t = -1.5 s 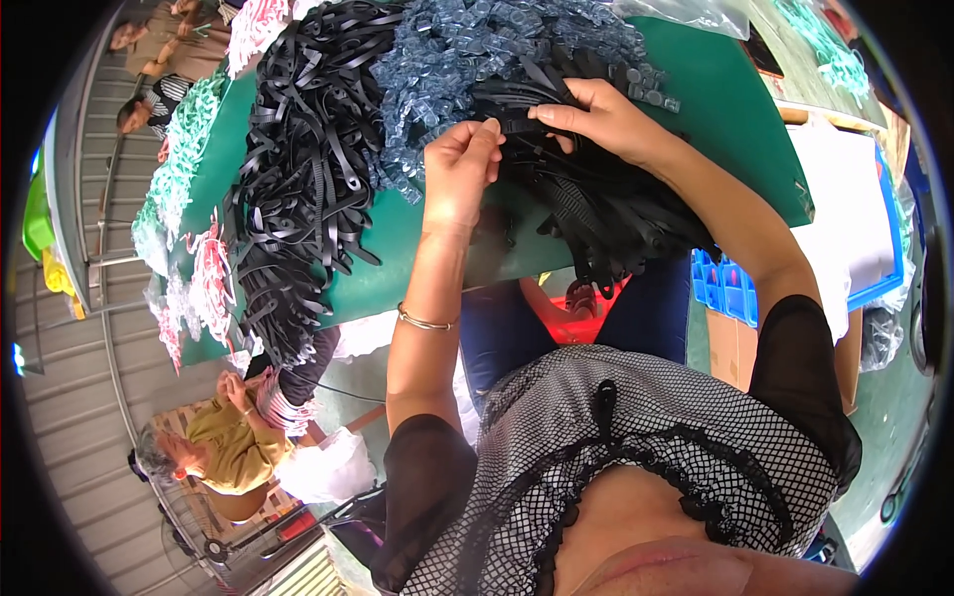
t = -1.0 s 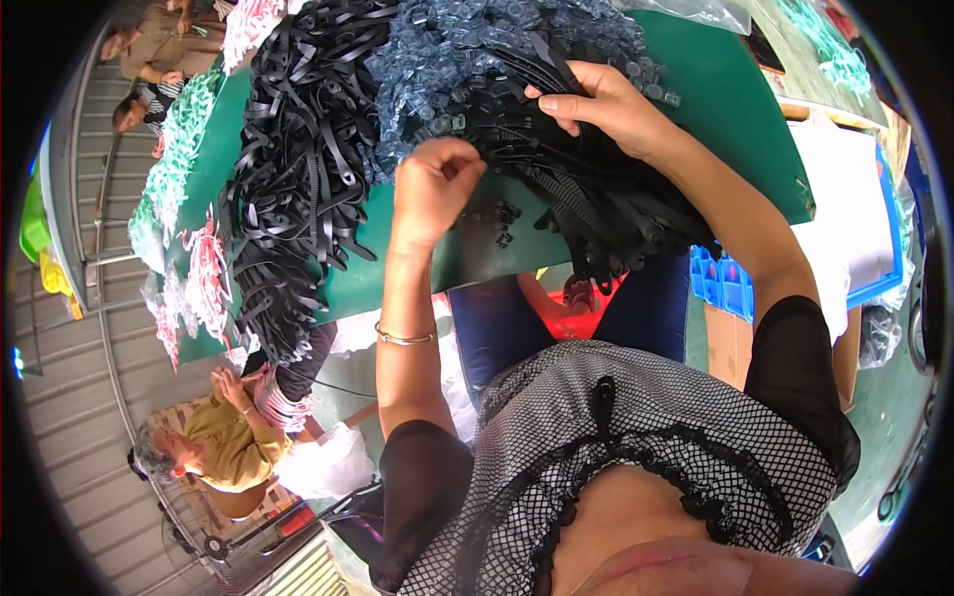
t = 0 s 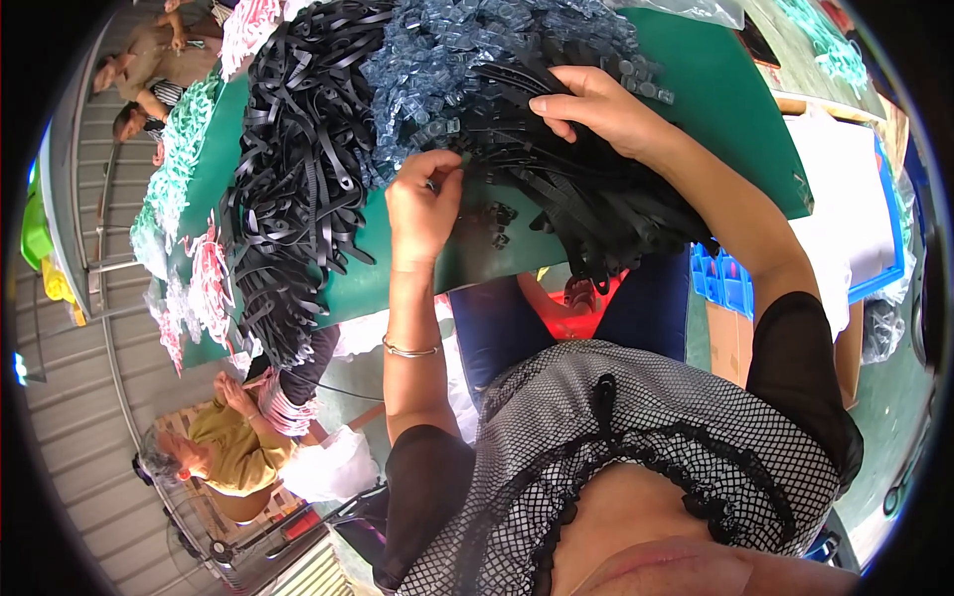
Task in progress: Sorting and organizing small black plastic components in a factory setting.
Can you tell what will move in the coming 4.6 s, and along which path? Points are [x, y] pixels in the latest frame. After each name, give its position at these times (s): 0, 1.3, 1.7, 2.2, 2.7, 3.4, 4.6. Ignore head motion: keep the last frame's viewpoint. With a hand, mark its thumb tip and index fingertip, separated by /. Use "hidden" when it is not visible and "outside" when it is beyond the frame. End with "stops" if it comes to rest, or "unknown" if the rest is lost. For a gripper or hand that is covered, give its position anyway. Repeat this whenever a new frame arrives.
small black buckle: [464, 158] [514, 132] [514, 135] hidden hidden hidden hidden
small black buckle: hidden hidden hidden hidden hidden [473, 159] [462, 140]
left hand: [455, 174]/[455, 160] [507, 129]/[504, 120] [517, 125]/[518, 131] [488, 116]/[492, 125] [446, 141]/[442, 132] [468, 167]/[469, 153] [458, 149]/[458, 143]
right hand: [536, 104]/[560, 118] [534, 131]/[529, 124] [528, 134]/[524, 120] [533, 127]/[537, 125] [534, 104]/[531, 107] [540, 100]/[541, 111] [513, 115]/[541, 122]

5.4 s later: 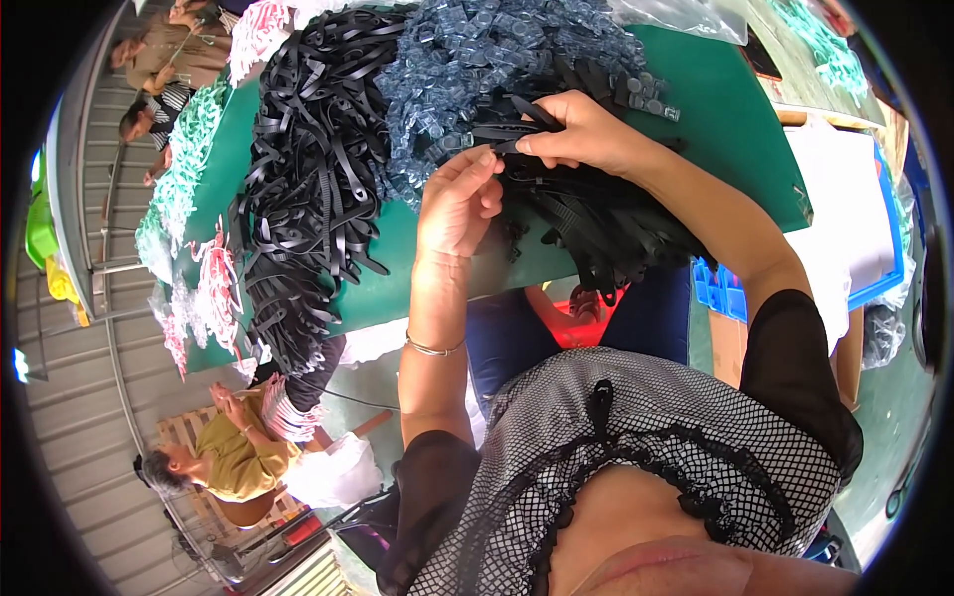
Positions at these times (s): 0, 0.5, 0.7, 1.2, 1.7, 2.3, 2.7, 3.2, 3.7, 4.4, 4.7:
small black buckle: hidden hidden hidden hidden hidden [480, 172] [466, 152] [485, 147] [496, 144] [505, 145] hidden
left hand: [487, 154]/[496, 151] [486, 153]/[495, 152] [490, 154]/[498, 153] [508, 150]/[514, 155] [486, 151]/[494, 156] [482, 178]/[477, 168] [465, 161]/[460, 149] [470, 152]/[461, 143] [488, 148]/[481, 134] [503, 144]/[511, 151] [471, 144]/[480, 149]

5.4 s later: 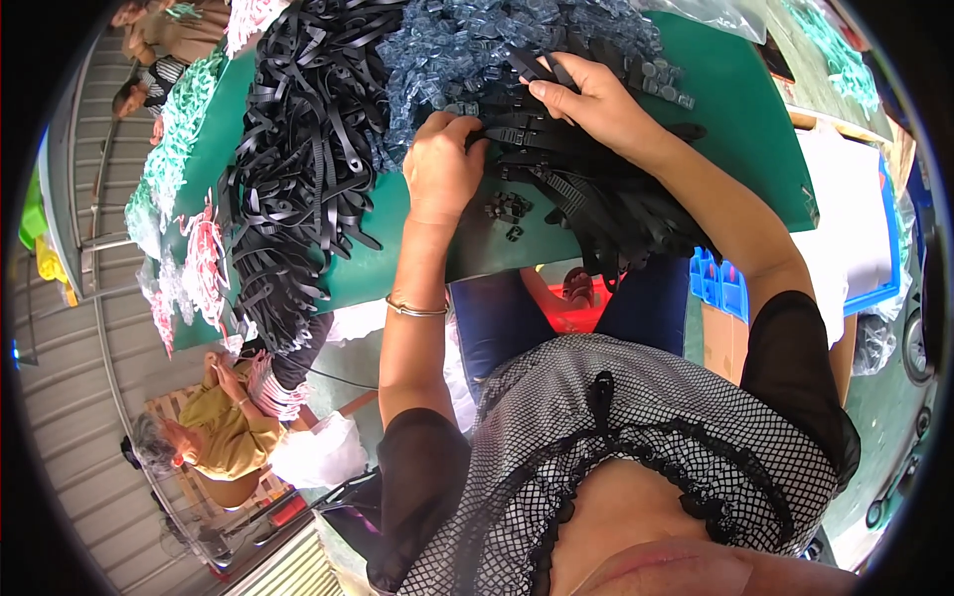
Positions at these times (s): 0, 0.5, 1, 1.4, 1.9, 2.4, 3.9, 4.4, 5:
small black buckle: [477, 137] [480, 140] [472, 119] [498, 117] [514, 118] hidden hidden hidden hidden
small black buckle: hidden hidden hidden hidden hidden hidden [463, 117] [481, 119] [491, 135]
left hand: [481, 142]/[475, 128] [480, 143]/[475, 136] [471, 123]/[466, 121] [488, 120]/[485, 112] [505, 119]/[507, 116] [498, 113]/[501, 124] [466, 128]/[459, 112] [470, 127]/[474, 112] [478, 142]/[487, 127]
right hand: [533, 88]/[532, 90] [531, 94]/[529, 97] [530, 100]/[537, 109] [529, 117]/[540, 117] [529, 124]/[535, 119] [533, 127]/[542, 111] [530, 95]/[522, 92] [530, 116]/[522, 101] [531, 122]/[523, 109]

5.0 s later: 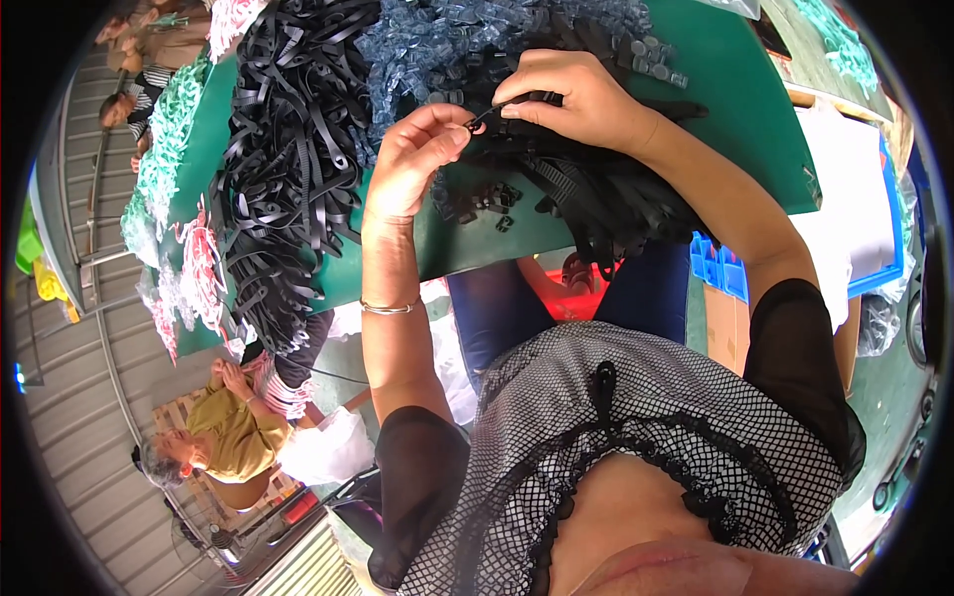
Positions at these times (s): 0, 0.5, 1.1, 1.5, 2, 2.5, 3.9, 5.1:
small black buckle: [474, 124] [490, 116] [508, 96] [515, 106] hidden hidden hidden hidden
small black buckle: hidden hidden hidden hidden hidden [451, 119] [476, 90] [508, 109]
left hand: [461, 133]/[470, 116] [477, 111]/[485, 109] [502, 96]/[502, 117] [472, 96]/[479, 117] [472, 92]/[473, 112] [450, 125]/[443, 111] [474, 98]/[468, 86] [505, 105]/[504, 109]
right hand: [515, 109]/[506, 95] [514, 115]/[509, 101] [511, 115]/[505, 93] [517, 118]/[524, 101] [520, 70]/[507, 71] [535, 53]/[516, 47] [514, 96]/[513, 106] [515, 121]/[518, 105]

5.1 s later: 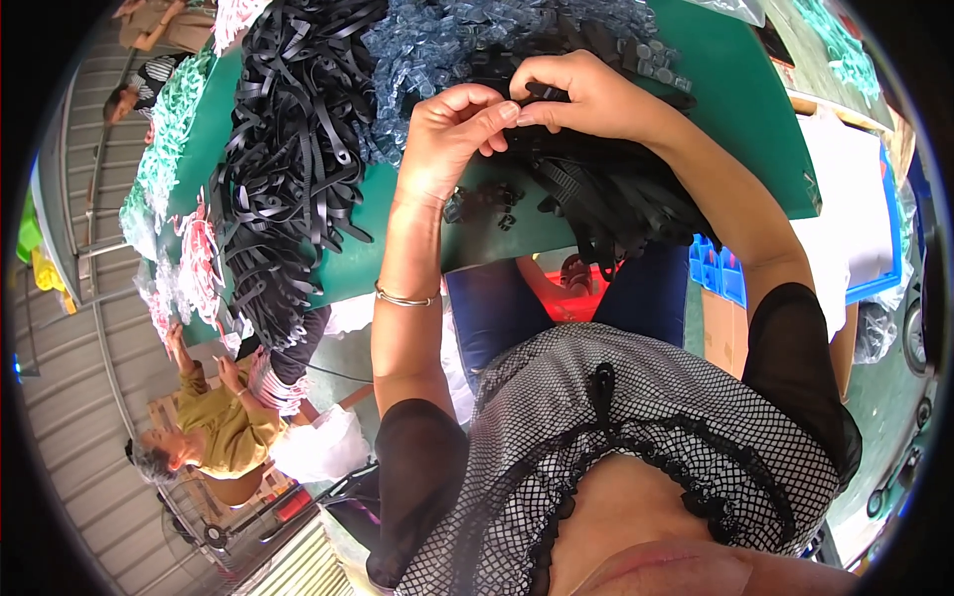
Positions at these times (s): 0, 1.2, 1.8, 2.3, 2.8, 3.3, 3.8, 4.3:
small black buckle: hidden [453, 128] [466, 102] [496, 111] [509, 111] [506, 117] hidden hidden
left hand: [511, 103]/[509, 107] [456, 136]/[448, 121] [460, 116]/[460, 97] [489, 123]/[492, 98] [506, 122]/[510, 103] [497, 113]/[501, 120] [487, 139]/[488, 138] [565, 207]/[535, 161]
right hand: [520, 119]/[523, 103] [525, 87]/[515, 80] [521, 111]/[510, 82] [518, 126]/[519, 92] [516, 130]/[517, 96] [527, 128]/[539, 110] [541, 111]/[531, 86] [600, 118]/[616, 80]

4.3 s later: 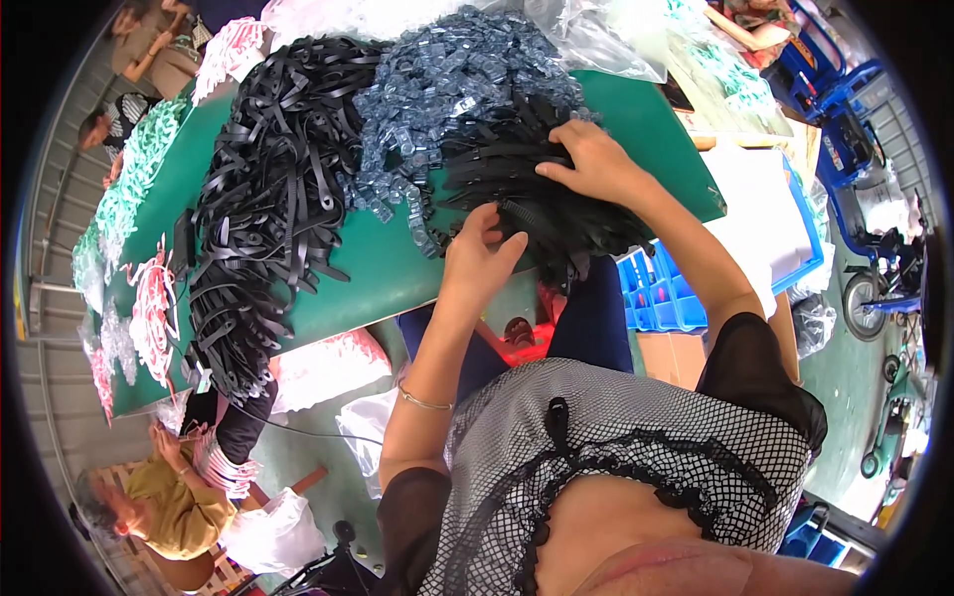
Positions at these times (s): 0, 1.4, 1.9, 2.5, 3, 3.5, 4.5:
bundle of black straps: [546, 191] [665, 167] [646, 167] [678, 178] [678, 178] [638, 180] [642, 173]
single black strap: hidden [551, 156] [551, 156] [635, 137] [689, 103] hidden hidden
left hand: [523, 237]/[493, 207] [678, 144]/[648, 104] [602, 180]/[597, 141] [552, 172]/[564, 167] [644, 183]/[660, 171] [607, 237]/[614, 222] [476, 193]/[467, 170]
right hand: [543, 169]/[553, 139] [656, 115]/[651, 117] [660, 123]/[667, 119] [595, 138]/[595, 149] [618, 97]/[607, 95] [629, 125]/[640, 96] [581, 46]/[589, 29]

